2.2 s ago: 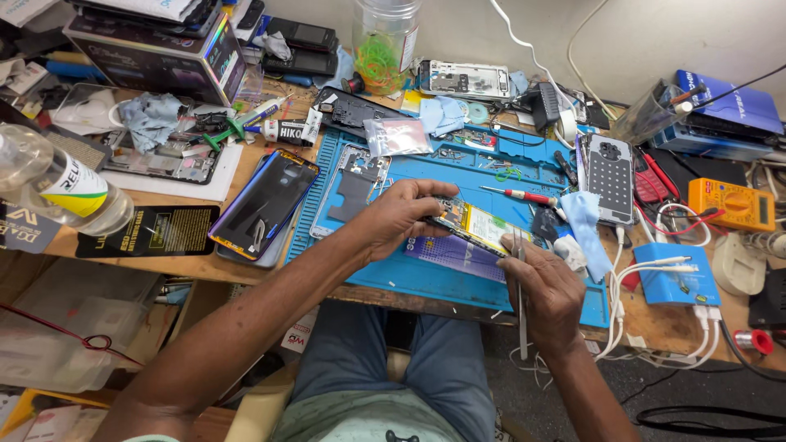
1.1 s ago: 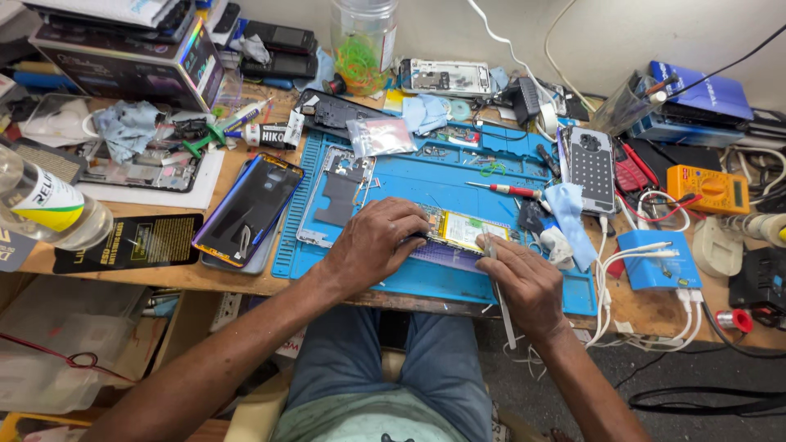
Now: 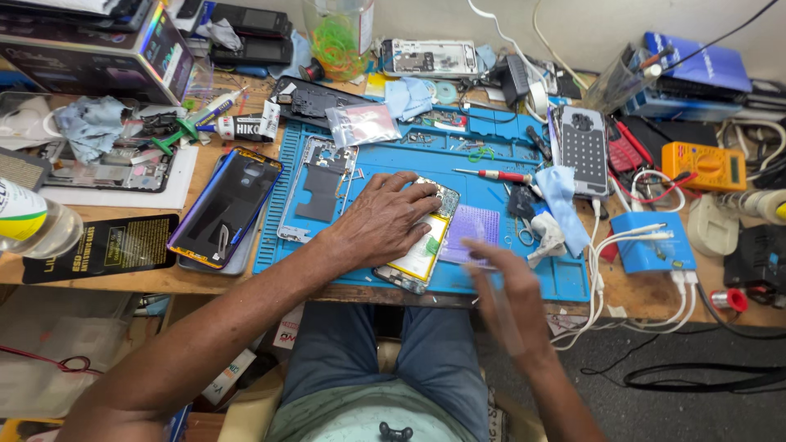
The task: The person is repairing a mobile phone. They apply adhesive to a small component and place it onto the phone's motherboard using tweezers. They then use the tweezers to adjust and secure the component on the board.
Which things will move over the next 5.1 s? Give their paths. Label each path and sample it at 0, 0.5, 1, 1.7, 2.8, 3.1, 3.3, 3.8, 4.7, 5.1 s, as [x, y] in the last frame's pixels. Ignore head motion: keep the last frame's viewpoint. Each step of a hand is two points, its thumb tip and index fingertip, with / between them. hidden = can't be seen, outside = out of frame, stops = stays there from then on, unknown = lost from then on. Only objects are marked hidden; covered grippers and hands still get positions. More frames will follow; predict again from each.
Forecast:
metal tweezers: [501, 307] [523, 253] [522, 247] [517, 237] [513, 234] [509, 239] [504, 241] stops
left hand: [425, 230]/[436, 204] [426, 249]/[437, 214] [427, 247]/[442, 219] [425, 247]/[441, 216] [427, 248]/[438, 212] [424, 249]/[439, 213] [423, 249]/[443, 209] stops
right hand: [471, 267]/[471, 244] [485, 238]/[485, 228] [485, 234]/[483, 223] [478, 227]/[478, 218] [478, 225]/[481, 212] [476, 226]/[478, 212] [472, 227]/[475, 214] stops

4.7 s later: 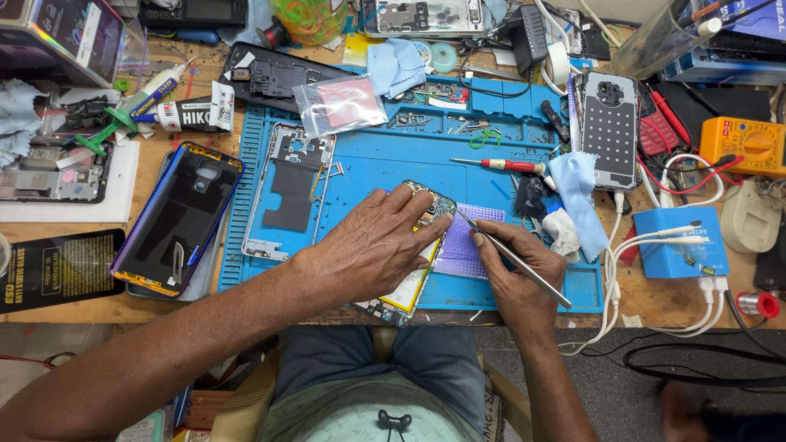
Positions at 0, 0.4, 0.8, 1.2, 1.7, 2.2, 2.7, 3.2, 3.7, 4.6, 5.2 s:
metal tweezers: [513, 258] [515, 258] [511, 258] [514, 257] [526, 261] [542, 271] [551, 273] [546, 274] [541, 271] [540, 272] [555, 269]
left hand: [424, 268]/[446, 217] [425, 269]/[448, 216] [424, 270]/[448, 215] [424, 270]/[446, 216] [427, 271]/[459, 223] [425, 281]/[459, 247] [415, 272]/[466, 246] [416, 276]/[468, 249] [417, 274]/[471, 248] stops
right hand: [477, 239]/[481, 222] [477, 239]/[481, 222] [476, 238]/[479, 222] [478, 239]/[482, 222] [490, 238]/[493, 222] [501, 250]/[507, 231] [500, 255]/[496, 243] [494, 259]/[492, 246] [494, 258]/[490, 247] [494, 257]/[490, 249] [509, 254]/[502, 246]

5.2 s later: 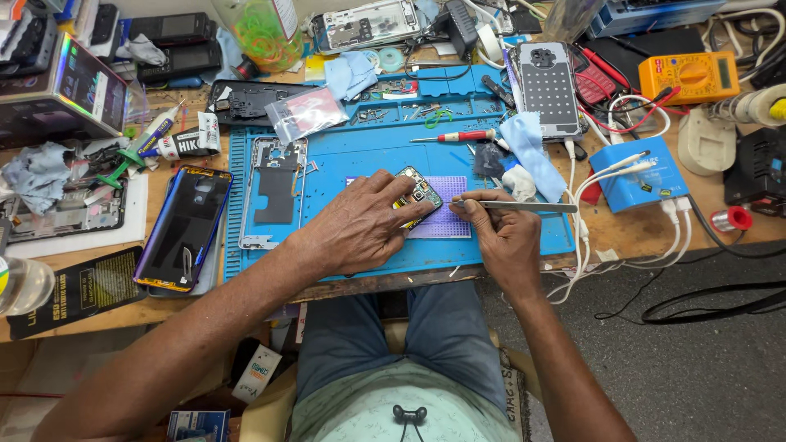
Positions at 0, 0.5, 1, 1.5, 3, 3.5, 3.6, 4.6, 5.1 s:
opened phone with yellow-edged battery: [382, 222] [384, 220] [385, 220] [384, 221] [387, 222] [385, 223] [387, 222] [397, 232] [397, 232]
metal tweezers: [512, 205] [510, 205] [506, 206] [501, 210] [521, 203] [525, 201] [532, 221] [501, 220] [495, 222]
left hand: [401, 234]/[435, 204] [402, 236]/[435, 202] [403, 237]/[436, 202] [402, 237]/[433, 204] [392, 232]/[427, 203] [392, 232]/[418, 193] [381, 234]/[394, 185] [402, 230]/[414, 181] [406, 232]/[421, 184]
right hand: [468, 202]/[462, 197] [465, 201]/[460, 196] [460, 203]/[457, 197] [459, 205]/[455, 197] [471, 195]/[465, 189] [477, 197]/[472, 191] [478, 210]/[477, 199] [458, 211]/[453, 201] [451, 214]/[447, 202]

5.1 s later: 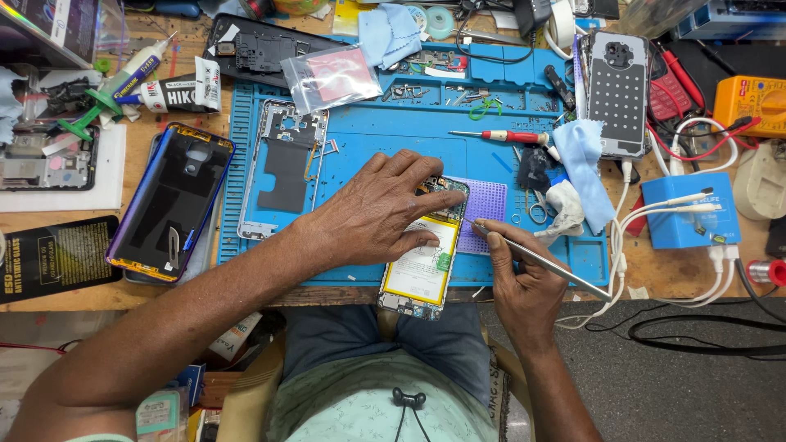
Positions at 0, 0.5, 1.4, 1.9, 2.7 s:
left hand: [434, 248]/[463, 197] [435, 249]/[465, 201] [433, 250]/[466, 206] [431, 248]/[462, 211] [431, 249]/[460, 212]

